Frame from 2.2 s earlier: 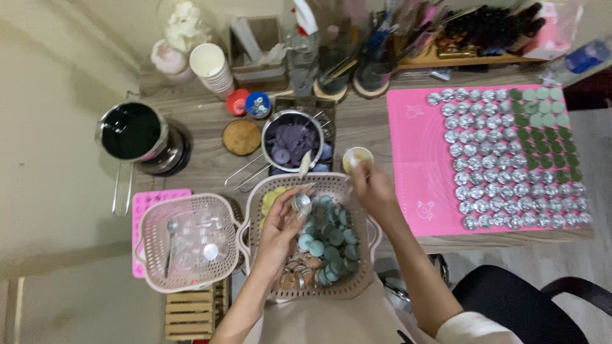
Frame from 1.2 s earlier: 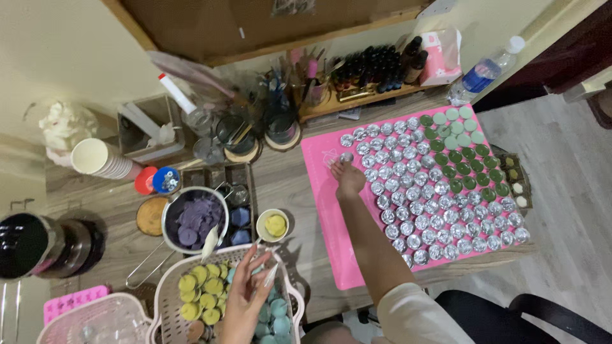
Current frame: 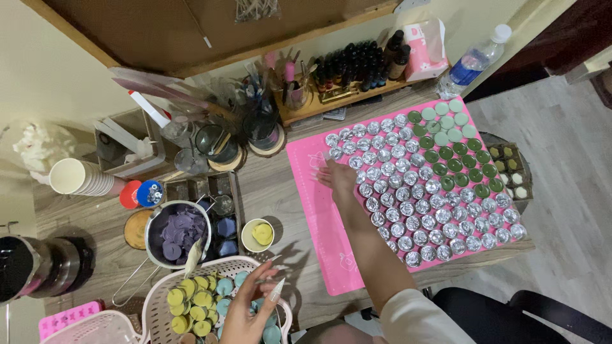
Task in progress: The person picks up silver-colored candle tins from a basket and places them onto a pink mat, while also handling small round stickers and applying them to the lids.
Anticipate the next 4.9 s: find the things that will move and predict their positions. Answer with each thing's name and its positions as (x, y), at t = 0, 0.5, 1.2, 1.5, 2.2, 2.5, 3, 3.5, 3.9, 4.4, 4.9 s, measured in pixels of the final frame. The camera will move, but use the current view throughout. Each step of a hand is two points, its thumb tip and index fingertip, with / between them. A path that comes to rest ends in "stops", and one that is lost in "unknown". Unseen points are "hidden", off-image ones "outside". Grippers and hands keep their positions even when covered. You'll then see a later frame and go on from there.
silver candle tin: hidden hidden hidden hidden hidden (187, 313) (173, 326) outside outside outside (179, 324)
yellow wax disc: hidden hidden hidden hidden hidden (181, 318) (161, 335) outside outside (241, 254) (221, 268)
left hand: (275, 294)/(266, 265) (208, 332)/(191, 324) outside/(176, 343) outside (180, 336)/(176, 326) (174, 338)/(173, 315) outside/(166, 317) outside/(148, 339) outside outside/(130, 336) outside/(138, 327)
right hand: (328, 157)/(326, 166) (328, 219)/(333, 212) (211, 317)/(222, 304) (206, 309)/(212, 300) (223, 310)/(218, 304) (201, 310)/(210, 319) (185, 314)/(185, 328) outside outside (246, 252)/(256, 250) (213, 305)/(211, 305)

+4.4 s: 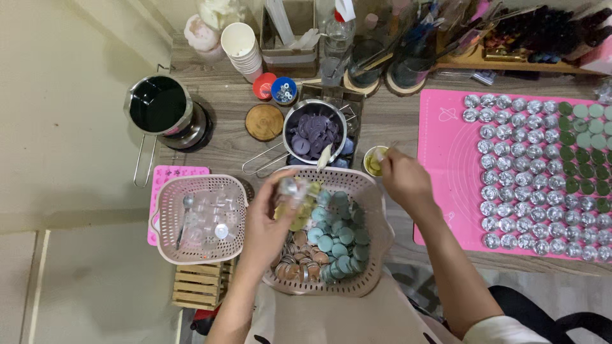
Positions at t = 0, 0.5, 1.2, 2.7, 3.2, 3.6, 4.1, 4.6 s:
silver candle tin: (290, 189) (343, 182) (454, 153) (462, 123) stops
left hand: (297, 200)/(293, 176) (348, 203)/(341, 160) (420, 215)/(403, 144) (430, 210)/(421, 153) (316, 208)/(298, 189) (277, 225)/(261, 211) (255, 234)/(236, 219) (276, 219)/(264, 202)
right hand: (385, 156)/(389, 160) (367, 182)/(352, 185) (443, 159)/(457, 156) (448, 130)/(442, 130) (454, 139)/(452, 136) (333, 199)/(333, 184) (267, 185)/(270, 174) (287, 186)/(288, 183)

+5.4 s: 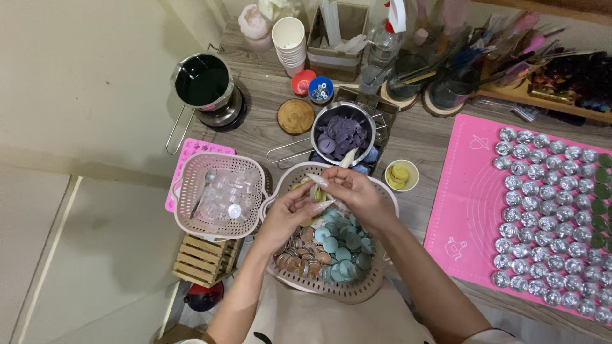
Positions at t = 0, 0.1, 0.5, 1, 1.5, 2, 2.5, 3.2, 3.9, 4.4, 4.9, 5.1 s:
silver candle tin: (318, 193) (319, 193) (326, 196) (330, 196) (320, 201) (319, 200) (308, 203) (351, 207) (333, 201) (325, 207) (333, 203) (341, 207)
yellow wax disc: (317, 193) (317, 193) (327, 197) (336, 196) (327, 203) (326, 202) (409, 174) (405, 176) hidden hidden hidden hidden
left hand: (318, 209)/(314, 181) (319, 206)/(317, 179) (326, 212)/(323, 184) (328, 201)/(326, 186) (310, 202)/(314, 188) (309, 187)/(329, 204) (299, 198)/(313, 201) (358, 226)/(352, 192) (323, 209)/(338, 184) (315, 216)/(328, 189) (330, 218)/(337, 189) (342, 226)/(345, 192)
right hand: (324, 184)/(319, 181) (326, 184)/(321, 180) (338, 188)/(348, 177) (342, 194)/(336, 204) (335, 196)/(334, 204) (335, 199)/(329, 208) (421, 168)/(421, 174) (368, 203)/(346, 211) (358, 212)/(345, 205) (349, 217)/(338, 210) (351, 214)/(341, 206) (356, 214)/(346, 202)

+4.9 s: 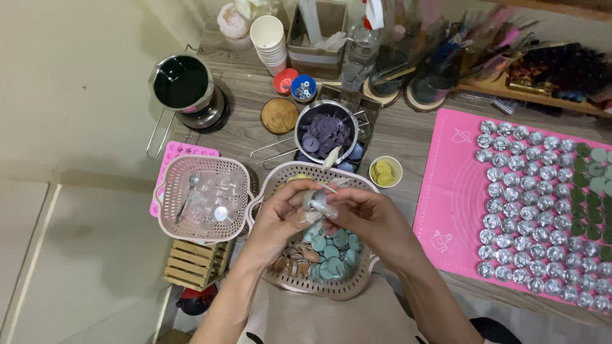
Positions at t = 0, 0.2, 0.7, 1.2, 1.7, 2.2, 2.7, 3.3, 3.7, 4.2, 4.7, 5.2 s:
silver candle tin: (315, 202) (323, 205) (334, 197) (391, 190) (403, 175) (397, 175) (388, 175) (398, 177) stops
left hand: (312, 217)/(319, 187) (324, 224)/(327, 190) (336, 219)/(335, 181) (395, 204)/(393, 175) (401, 195)/(401, 166) (395, 171)/(396, 161) (383, 167)/(385, 162) (384, 164)/(380, 179) (390, 174)/(386, 162) (398, 172)/(397, 169) (400, 170)/(397, 169) (403, 181)/(397, 163)
right hand: (333, 211)/(324, 203) (339, 211)/(329, 200) (359, 189)/(336, 195) (406, 188)/(383, 189) (413, 180)/(396, 178) (401, 176)/(389, 178) (399, 173)/(383, 175) (413, 173)/(396, 179) (415, 176)/(397, 180) (406, 176)/(390, 180) (408, 177)/(391, 181) (409, 180)/(404, 171)

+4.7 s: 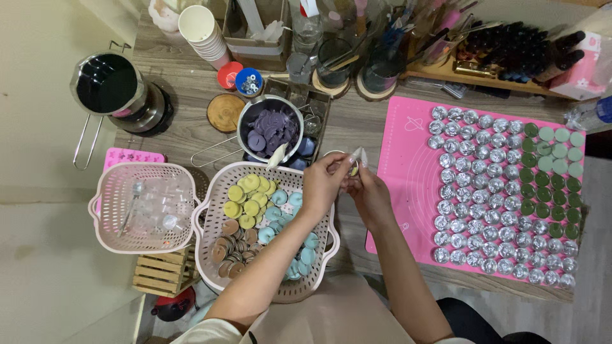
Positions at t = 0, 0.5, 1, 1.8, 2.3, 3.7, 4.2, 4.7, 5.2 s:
left hand: (351, 158)/(349, 158) (353, 170)/(347, 151) (353, 174)/(349, 154) (352, 175)/(349, 152) (350, 174)/(351, 153) (324, 160)/(324, 153) (334, 161)/(339, 164) (340, 170)/(344, 157) (340, 161)/(344, 155)
right hand: (364, 164)/(347, 169) (364, 166)/(360, 157) (365, 169)/(358, 158) (367, 165)/(358, 160) (371, 161)/(358, 162) (355, 160)/(351, 166) (361, 158)/(353, 167) (371, 157)/(363, 165) (366, 154)/(350, 158)

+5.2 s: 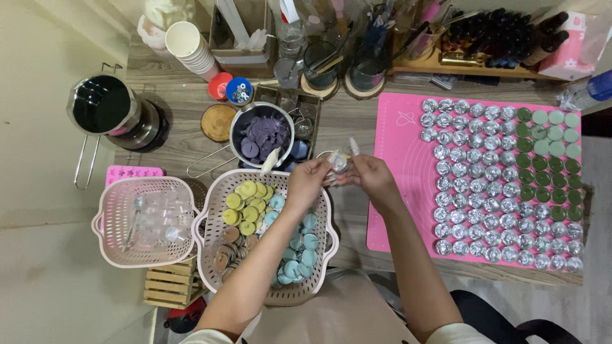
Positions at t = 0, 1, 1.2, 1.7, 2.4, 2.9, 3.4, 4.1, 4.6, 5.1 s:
silver candle tin: (338, 162) (318, 165) (315, 164) (346, 175) (408, 163) (411, 152) (420, 145) stops
left hand: (331, 162)/(335, 156) (310, 162)/(307, 156) (305, 163)/(310, 161) (335, 180)/(344, 181) (340, 177)/(342, 173) (345, 175)/(346, 169) (341, 181)/(343, 174) (244, 219)/(238, 209) (229, 231)/(218, 213) (213, 231)/(203, 212)
right hand: (355, 153)/(341, 158) (336, 167)/(338, 159) (338, 162)/(337, 153) (349, 184)/(354, 156) (405, 169)/(430, 157) (411, 164)/(402, 159) (419, 161)/(412, 156) (370, 185)/(377, 173) (260, 203)/(271, 191) (245, 195)/(250, 180)

